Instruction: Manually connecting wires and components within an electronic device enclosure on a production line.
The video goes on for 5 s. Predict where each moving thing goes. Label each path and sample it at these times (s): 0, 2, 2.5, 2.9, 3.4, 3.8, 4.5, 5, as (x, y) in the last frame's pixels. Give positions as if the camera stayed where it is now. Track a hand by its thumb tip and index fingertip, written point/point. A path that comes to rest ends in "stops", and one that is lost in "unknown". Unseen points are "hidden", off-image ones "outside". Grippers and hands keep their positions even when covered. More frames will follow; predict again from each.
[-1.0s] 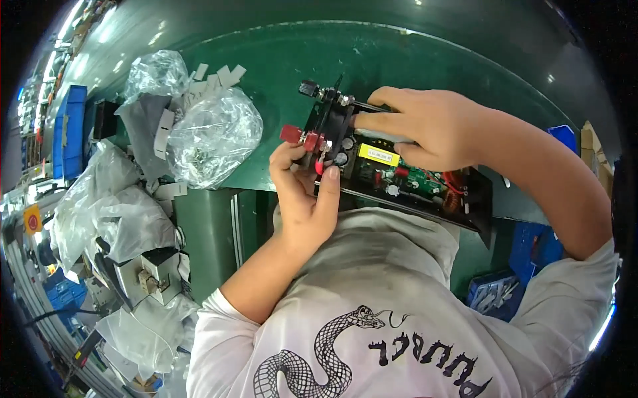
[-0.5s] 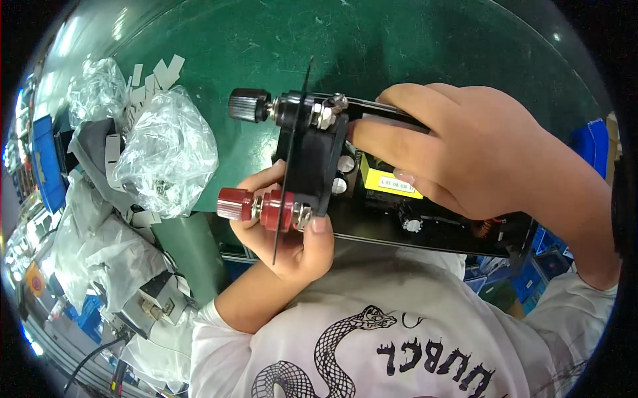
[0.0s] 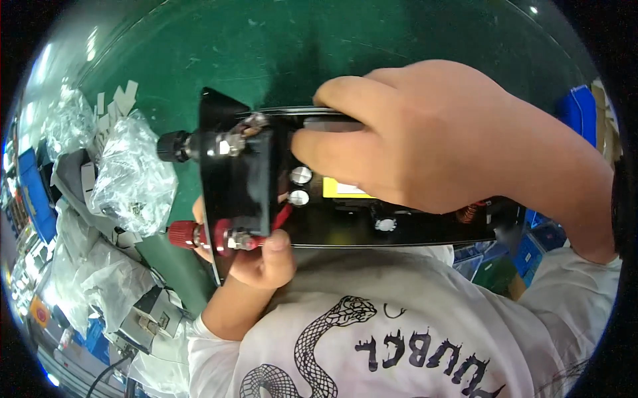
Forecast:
open black inverter enclosure with circuit board: (359, 189) (454, 219) (460, 217) (454, 214) (422, 229) (417, 205) (404, 216) (404, 216)
left hand: (273, 236)/(206, 194) (240, 239)/(180, 190) (244, 239)/(181, 191) (255, 237)/(184, 184) (243, 202)/(205, 180) (248, 173)/(214, 157) (238, 222)/(190, 223) (316, 262)/(313, 261)
right hand: (362, 163)/(336, 149) (307, 204)/(294, 177) (327, 194)/(315, 168) (346, 180)/(335, 156) (410, 152)/(358, 75) (569, 110)/(571, 94) (553, 83)/(552, 83) (568, 102)/(570, 104)

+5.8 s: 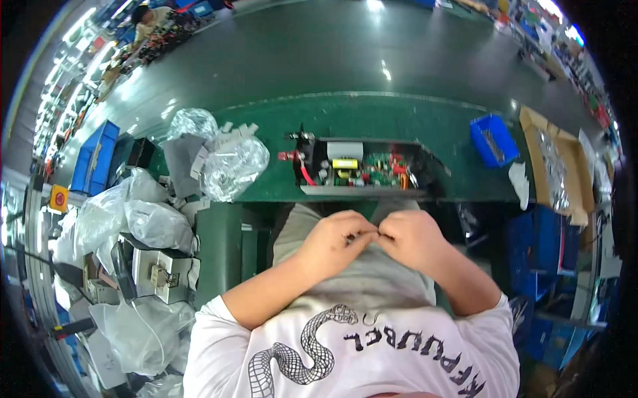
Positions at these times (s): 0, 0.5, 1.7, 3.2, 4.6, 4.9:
left hand: (370, 237)/(373, 231) (373, 239)/(372, 236) (369, 213)/(364, 211) (366, 199)/(365, 192) (365, 214)/(374, 195) (368, 218)/(382, 194)
right hand: (377, 239)/(388, 237) (382, 242)/(385, 237) (397, 215)/(393, 205) (391, 209)/(388, 202) (403, 216)/(405, 198) (406, 214)/(405, 201)

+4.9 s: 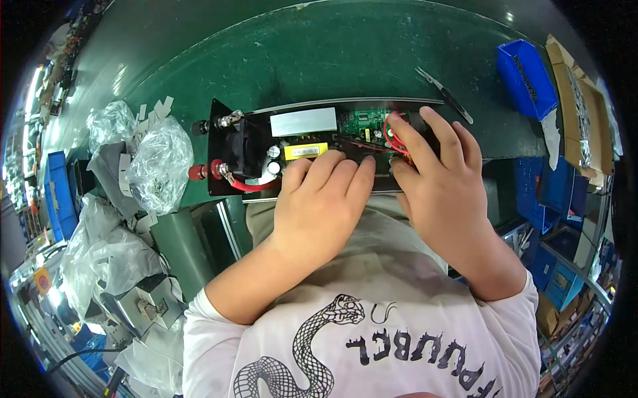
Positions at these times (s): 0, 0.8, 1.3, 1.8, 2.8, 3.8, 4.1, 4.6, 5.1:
open black inverter enclosure with circuit board: (329, 148) (326, 147) (325, 149) (326, 153) (329, 151) (326, 134) stops
left hand: (353, 194)/(369, 161) (357, 191)/(359, 175) (360, 188)/(360, 185) (361, 190)/(360, 189) (358, 192)/(363, 179) (167, 185)/(165, 184) (168, 179)/(166, 179) (166, 172)/(166, 171) (233, 212)/(235, 208)
right hand: (409, 184)/(406, 166) (413, 177)/(408, 166) (410, 181)/(406, 169) (410, 184)/(407, 174) (406, 176)/(395, 170) (393, 213)/(388, 207) (367, 232)/(358, 230) (364, 234)/(359, 229) (352, 231)/(345, 224)

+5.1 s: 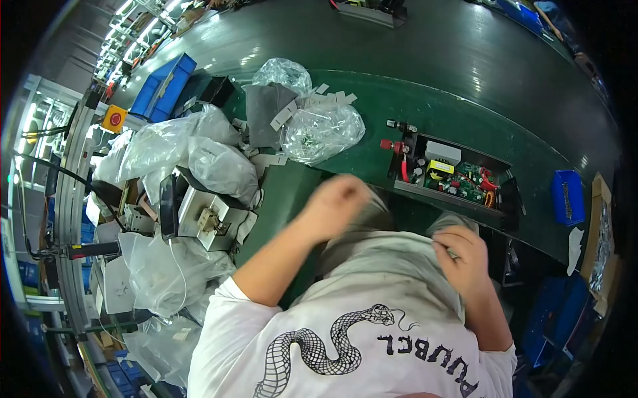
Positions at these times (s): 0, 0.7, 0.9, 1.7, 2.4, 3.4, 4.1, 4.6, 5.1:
open black inverter enclosure with circuit board: (455, 174) (455, 174) (455, 174) (455, 174) (462, 173) (451, 163) (505, 84) (499, 31) (499, 31)
open black inverter enclosure with circuit board: (369, 11) (369, 11) (369, 11) (369, 11) (369, 11) (369, 11) (369, 11) (369, 11) (422, 11)
left hand: (361, 194)/(360, 194) (400, 225)/(396, 227) (399, 229)/(393, 229) (394, 232)/(388, 233) (392, 225)/(387, 226) (400, 224)/(391, 226) (390, 230)/(386, 228) (385, 240)/(383, 232) (384, 237)/(381, 231)
right hand: (436, 246)/(436, 237) (428, 213)/(429, 207) (431, 207)/(433, 203) (431, 205)/(438, 209) (440, 199)/(447, 186) (433, 189)/(437, 182) (519, 99)/(517, 93) (449, 35)/(454, 41) (452, 50)/(454, 51)

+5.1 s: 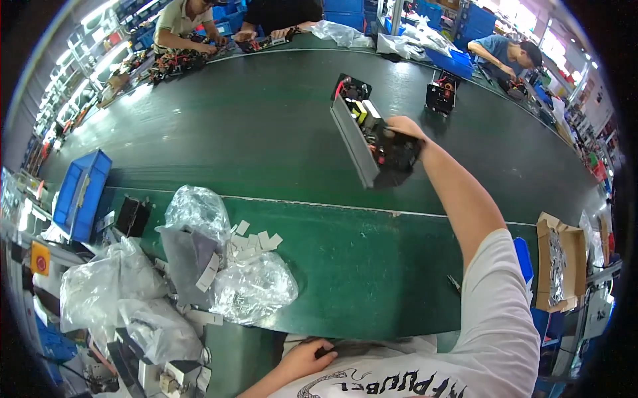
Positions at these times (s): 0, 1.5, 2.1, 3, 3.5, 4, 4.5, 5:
open black inverter enclosure with circuit board: (371, 134) (370, 346) (362, 348) (374, 353) (386, 352) (392, 351) stops
left hand: (337, 355)/(332, 346) (337, 362)/(310, 319) (337, 365)/(287, 311) (346, 372)/(334, 328) (350, 370)/(362, 330) (350, 367)/(363, 328) (352, 366)/(365, 326) (355, 364)/(369, 324)
right hand: (387, 133)/(390, 133) (401, 327)/(383, 317) (398, 326)/(380, 314) (398, 329)/(380, 321) (396, 328)/(380, 322) (403, 327)/(398, 317) (405, 327)/(397, 316) (413, 325)/(418, 319)

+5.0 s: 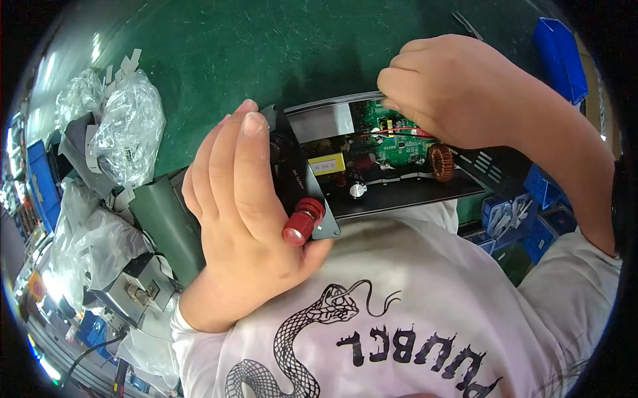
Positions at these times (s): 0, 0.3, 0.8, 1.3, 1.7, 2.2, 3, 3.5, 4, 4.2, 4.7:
open black inverter enclosure with circuit board: (364, 159) (364, 157) (361, 157) (340, 124) (330, 80) (315, 83) (306, 85) stops
left hand: (297, 204)/(243, 109) (298, 204)/(249, 105) (296, 200)/(249, 104) (268, 173)/(200, 77) (233, 161)/(147, 86) (219, 161)/(138, 92) (217, 206)/(194, 198) (284, 229)/(283, 230) (343, 225)/(352, 233) (330, 214)/(342, 219) (326, 145)/(323, 139)
right hand: (402, 108)/(410, 95) (400, 107)/(405, 94) (394, 107)/(399, 94) (370, 74)/(372, 61) unknown

